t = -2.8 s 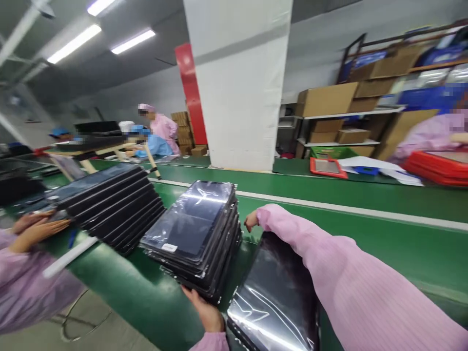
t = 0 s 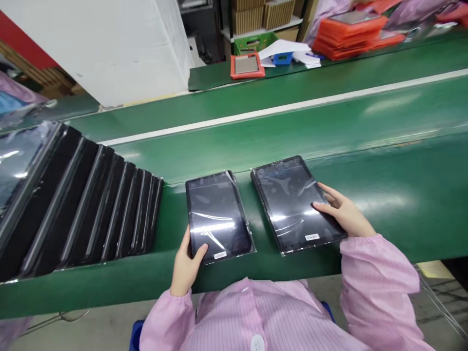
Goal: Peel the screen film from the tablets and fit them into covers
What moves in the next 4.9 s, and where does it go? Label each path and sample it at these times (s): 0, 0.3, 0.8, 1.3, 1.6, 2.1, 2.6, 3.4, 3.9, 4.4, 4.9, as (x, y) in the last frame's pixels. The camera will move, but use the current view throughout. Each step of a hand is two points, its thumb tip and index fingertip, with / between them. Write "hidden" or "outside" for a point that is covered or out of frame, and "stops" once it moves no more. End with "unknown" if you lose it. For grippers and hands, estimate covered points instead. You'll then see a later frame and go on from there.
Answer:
black tablet with clear screen film: (217, 216) (225, 213) (218, 214) (222, 220) (225, 221) (226, 223) (228, 225) (220, 227) (219, 221) (218, 224) (223, 227)
left hand: (204, 240)/(190, 222) (203, 236)/(194, 221) (197, 241)/(190, 224) (200, 253)/(191, 223) (203, 247)/(191, 212) (205, 250)/(192, 210) (204, 257)/(192, 211) (193, 217)/(182, 199) (196, 199)/(195, 203) (198, 203)/(188, 182) (198, 202)/(189, 182)
right hand: (312, 201)/(317, 183) (270, 230)/(272, 204) (236, 235)/(240, 210) (233, 186)/(232, 170) (226, 177)/(226, 176) (230, 177)/(243, 184) (243, 187)/(238, 190) (238, 207)/(228, 194) (233, 197)/(231, 193) (204, 189)/(196, 173) (210, 168)/(206, 165)

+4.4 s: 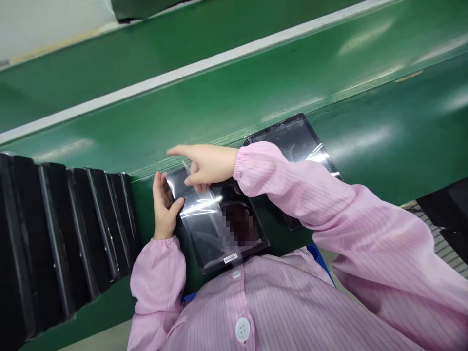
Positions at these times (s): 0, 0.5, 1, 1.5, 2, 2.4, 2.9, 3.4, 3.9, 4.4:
black tablet with clear screen film: (294, 161) (294, 161) (294, 161) (294, 161) (294, 161) (294, 161) (289, 178) (284, 185) (284, 181) (285, 185)
black tablet with clear screen film: (216, 214) (222, 214) (215, 209) (217, 205) (216, 204) (216, 209) stops
left hand: (185, 198)/(162, 172) (184, 195)/(164, 171) (181, 194)/(162, 170) (179, 194)/(163, 169) (178, 193)/(162, 168) (180, 196)/(162, 178) (259, 244)/(266, 218) (262, 236)/(274, 208) (260, 228)/(276, 206) (284, 238)/(291, 227)
right hand: (187, 181)/(169, 159) (188, 148)/(180, 144) (185, 146)/(178, 148) (186, 142)/(178, 145) (205, 146)/(195, 151) (305, 149)/(293, 129) (325, 190)/(318, 168) (323, 196)/(316, 175) (318, 186)/(310, 175) (323, 187)/(313, 177)

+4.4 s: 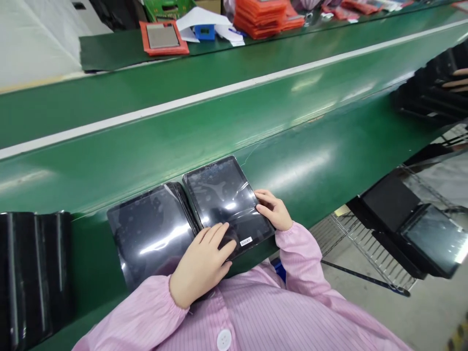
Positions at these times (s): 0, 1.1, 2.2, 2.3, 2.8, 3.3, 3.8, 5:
left hand: (227, 257)/(232, 244) (204, 260)/(206, 265) (200, 236)/(207, 220) (200, 235)/(201, 212) (203, 237)/(196, 207) (208, 239)/(196, 207) (189, 199)/(192, 179) (128, 235)/(110, 220)
right hand: (256, 204)/(250, 195) (270, 196)/(259, 207) (239, 170)/(235, 170) (238, 171)/(233, 170) (248, 176)/(255, 180) (252, 175)/(260, 180) (251, 178)/(256, 181) (243, 173)/(246, 173)

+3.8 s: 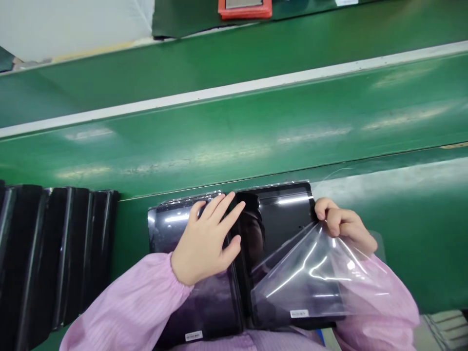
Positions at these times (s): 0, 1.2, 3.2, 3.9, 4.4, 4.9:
black tablet with clear screen film: (285, 253) (285, 256) (249, 277) (306, 272) hidden (387, 335)
black tablet with clear screen film: (195, 273) (192, 269) hidden (326, 260) hidden hidden
left hand: (237, 232)/(245, 205) (162, 254)/(148, 226) unknown
right hand: (328, 230)/(337, 238) (320, 220)/(324, 221) (316, 274)/(297, 221) (374, 310)/(370, 265) unknown

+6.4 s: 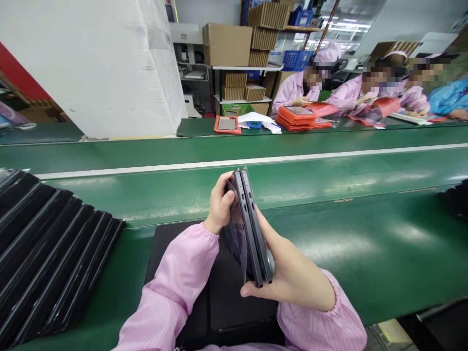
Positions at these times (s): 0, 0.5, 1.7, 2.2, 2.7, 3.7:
black tablet with clear screen film: (244, 229) (252, 225) (246, 239) (251, 229) (255, 226) (261, 266)
black tablet with clear screen film: (256, 226) (266, 222) (258, 238) (264, 226) (269, 222) (276, 266)
left hand: (230, 192)/(239, 176) (238, 191)/(242, 176) (233, 199)/(243, 182) (236, 195)/(243, 176) (241, 193)/(246, 176) (255, 232)/(264, 201)
right hand: (240, 298)/(252, 200) (249, 286)/(261, 201) (262, 324)/(253, 211) (271, 248)/(258, 205) (275, 241)/(262, 202) (263, 288)/(263, 220)

